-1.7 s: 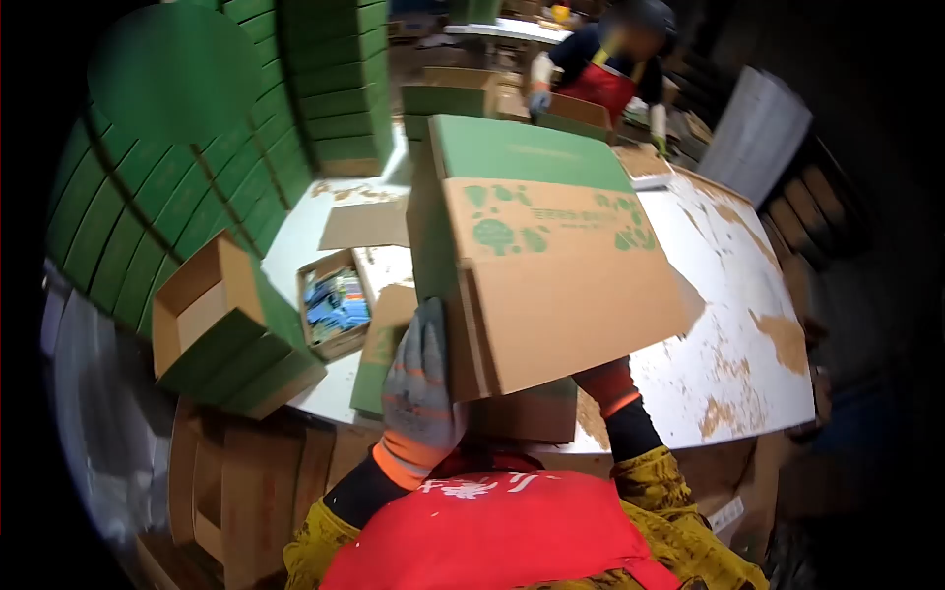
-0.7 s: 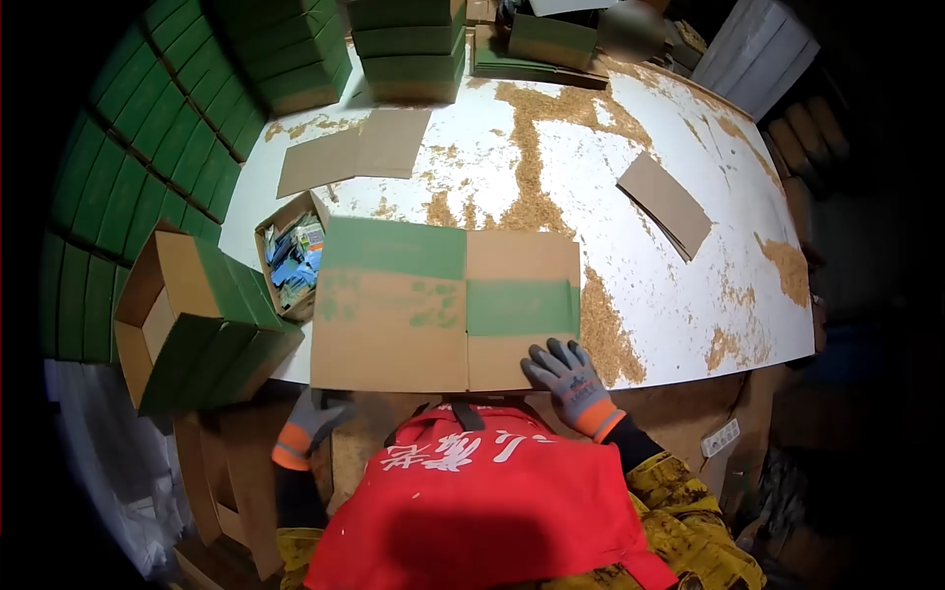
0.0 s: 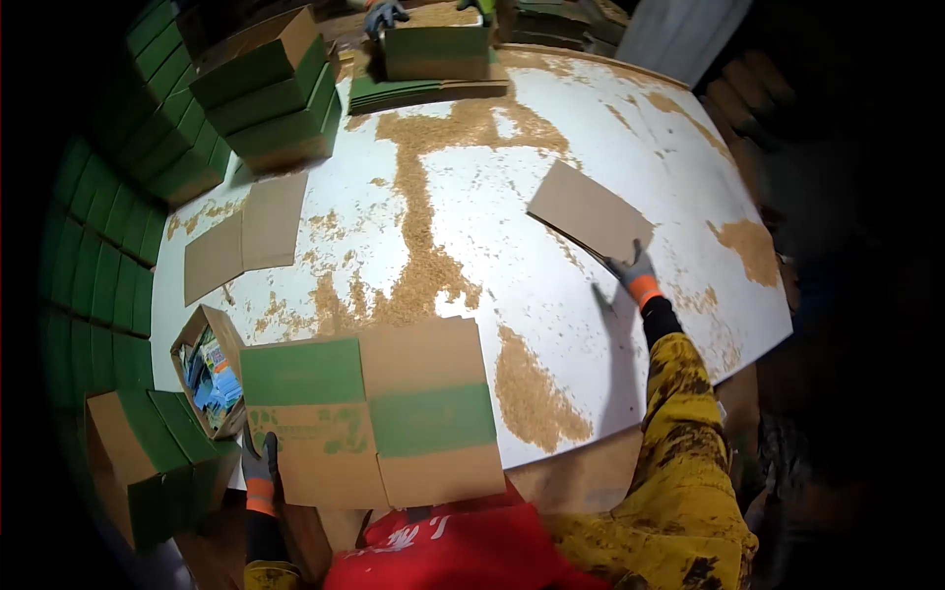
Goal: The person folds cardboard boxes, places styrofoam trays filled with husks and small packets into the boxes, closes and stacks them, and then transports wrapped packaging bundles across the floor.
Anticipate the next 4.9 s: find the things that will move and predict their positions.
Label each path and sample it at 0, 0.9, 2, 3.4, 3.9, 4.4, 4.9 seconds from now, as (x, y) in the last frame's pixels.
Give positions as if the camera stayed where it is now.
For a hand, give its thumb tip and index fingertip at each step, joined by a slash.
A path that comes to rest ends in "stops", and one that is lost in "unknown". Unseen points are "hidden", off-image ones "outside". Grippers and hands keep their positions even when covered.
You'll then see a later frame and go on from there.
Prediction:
green and brown folding carton: (369, 413) (374, 414) (310, 404) (314, 419) stops
bunch of brown cardboard sheets: (591, 215) (540, 266) (205, 237) (188, 443) (187, 391) (179, 359) (209, 450)
single brown cardboard sheet: (214, 258) (214, 258) (214, 258) (214, 258) (214, 258) (220, 272) (253, 363)
left hand: (270, 436)/(250, 418) (270, 437)/(250, 423) (268, 438)/(241, 434) (208, 475)/(220, 453) (243, 431)/(246, 416) (247, 428)/(246, 414) (234, 439)/(248, 431)
right hand: (604, 260)/(635, 239) (567, 278)/(578, 269) (225, 230)/(228, 214) (218, 458)/(203, 409) (197, 271)/(207, 247) (226, 258)/(233, 219) (251, 356)/(264, 320)

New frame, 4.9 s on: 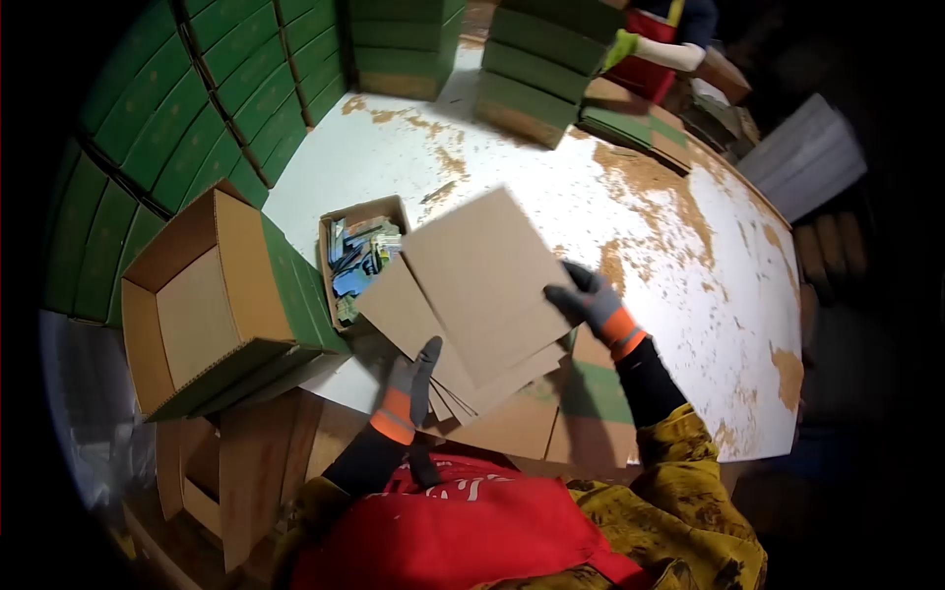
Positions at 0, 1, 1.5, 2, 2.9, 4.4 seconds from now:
green and brown folding carton: (561, 413) (561, 413) (561, 413) (561, 413) (504, 450) outside
stack of flattened green and brown cartons: hidden (430, 373) (430, 373) (430, 373) (428, 434) outside
bunch of brown cardboard sheets: (436, 347) (591, 397) (539, 382) (574, 392) (606, 399) outside
single brown cardboard sheet: (487, 285) (610, 383) (557, 380) (591, 395) (618, 389) outside
left hand: (434, 345)/(438, 344) (282, 415)/(283, 405) (245, 352)/(251, 339) (374, 354)/(394, 359) (441, 481)/(445, 474) outside
right hand: (554, 284)/(556, 260) (643, 412)/(645, 391) (586, 406)/(591, 387) (626, 416)/(634, 403) (650, 404)/(646, 386) outside

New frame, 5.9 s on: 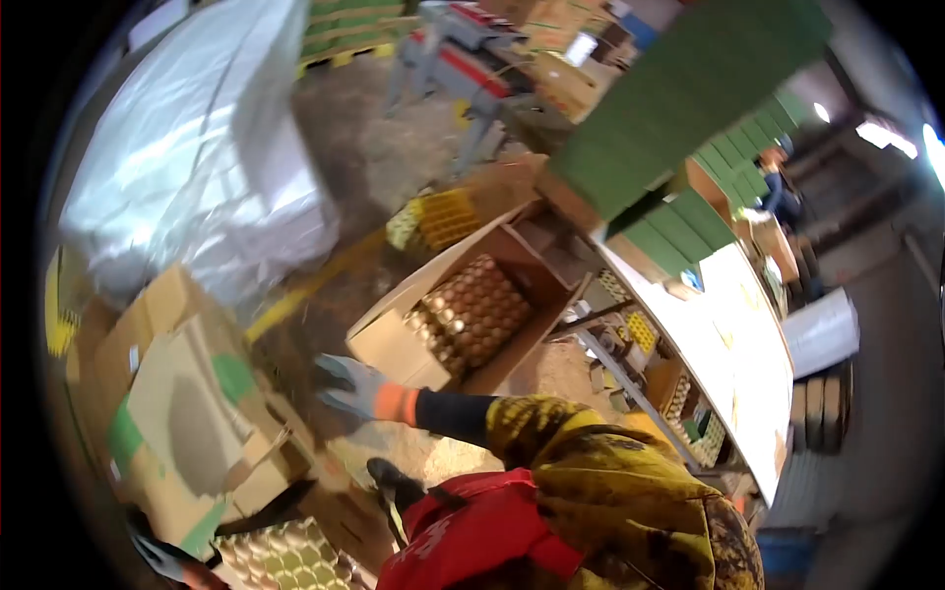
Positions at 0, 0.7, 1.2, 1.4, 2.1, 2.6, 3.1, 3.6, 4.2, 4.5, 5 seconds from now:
small cardboard box of packets: (690, 279) (684, 268) (697, 321) (689, 334) (189, 424) (157, 439) (157, 439) (157, 439) hidden hidden hidden
left hand: (146, 523)/(136, 506) (642, 336)/(636, 332) (641, 343)/(633, 341) (617, 364)/(608, 359) (366, 554)/(352, 542) (341, 466)/(334, 450) (346, 397)/(329, 371) (305, 389)/(291, 387) (298, 118)/(295, 111) (268, 65)/(265, 45) (252, 60)/(250, 47)
right hand: (329, 392)/(326, 353) (695, 285)/(693, 286) (713, 338)/(706, 339) (712, 338)/(705, 333) (249, 404)/(245, 398) (334, 443)/(320, 396) (479, 422)/(473, 419) (493, 415)/(496, 417) (394, 262)/(431, 262) (420, 287)/(447, 281) (398, 204)/(407, 200)

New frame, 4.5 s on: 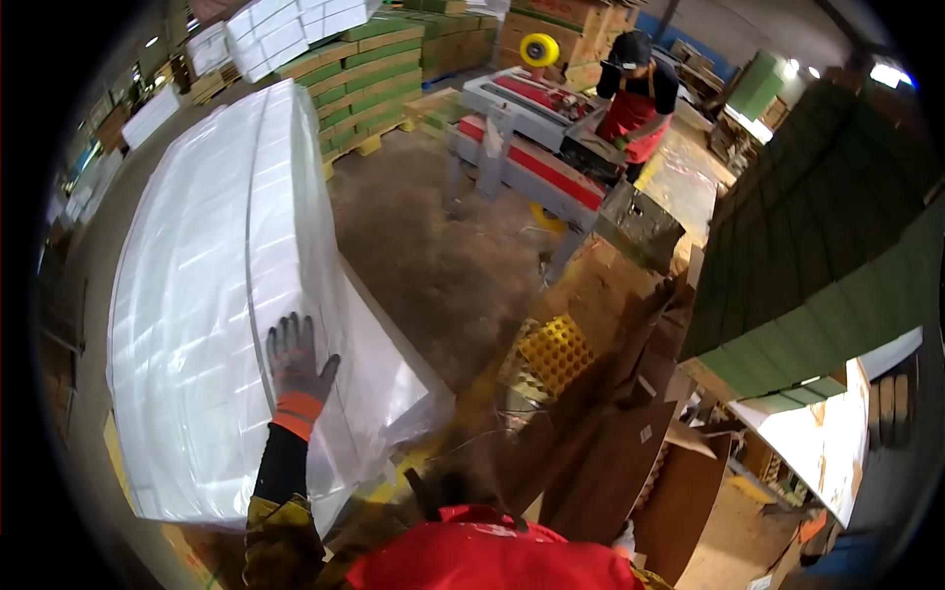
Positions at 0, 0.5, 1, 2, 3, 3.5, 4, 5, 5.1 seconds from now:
plastic-wrapped bundle of white foam trays: (295, 25) (295, 25) (295, 25) (295, 25) (295, 25) (295, 25) (276, 13) (183, 47) (156, 69)
left hand: (337, 357)/(308, 317) (292, 315)/(273, 289) (298, 173)/(281, 153) (286, 116)/(261, 114) (177, 199)/(165, 205) (160, 152)/(156, 156) (244, 17)/(242, 6) (173, 94)/(166, 96) (157, 122)/(155, 126)
right hand: (610, 533)/(630, 518) (549, 420)/(554, 408) (482, 184)/(483, 186) (275, 113)/(274, 121) (279, 120)/(281, 126) (283, 46)/(287, 47) (322, 31)/(320, 36) (215, 28)/(219, 27) (179, 45)/(182, 42)

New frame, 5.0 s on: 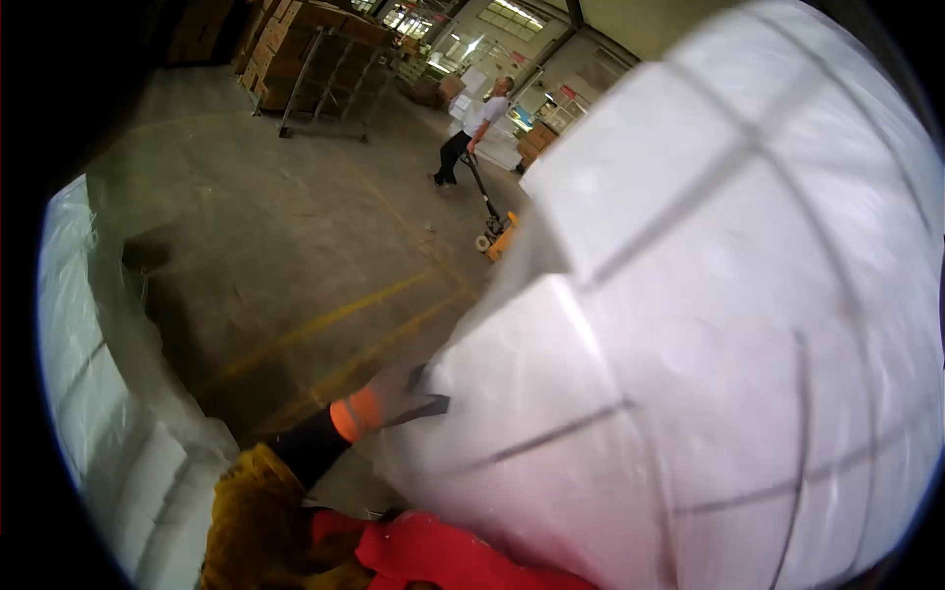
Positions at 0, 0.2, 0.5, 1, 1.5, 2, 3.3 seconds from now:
plastic-wrapped bundle of white foam trays: (694, 339) (615, 241) (371, 227) (352, 273) (352, 273) (352, 273) hidden
left hand: (447, 406)/(447, 353) (351, 343)/(358, 321) (273, 356)/(286, 353) (294, 457)/(289, 453) (469, 471)/(464, 476) outside unknown
right hand: (761, 488)/(754, 472) (720, 325)/(721, 316) (345, 164)/(360, 157) (468, 403)/(467, 400) outside outside unknown

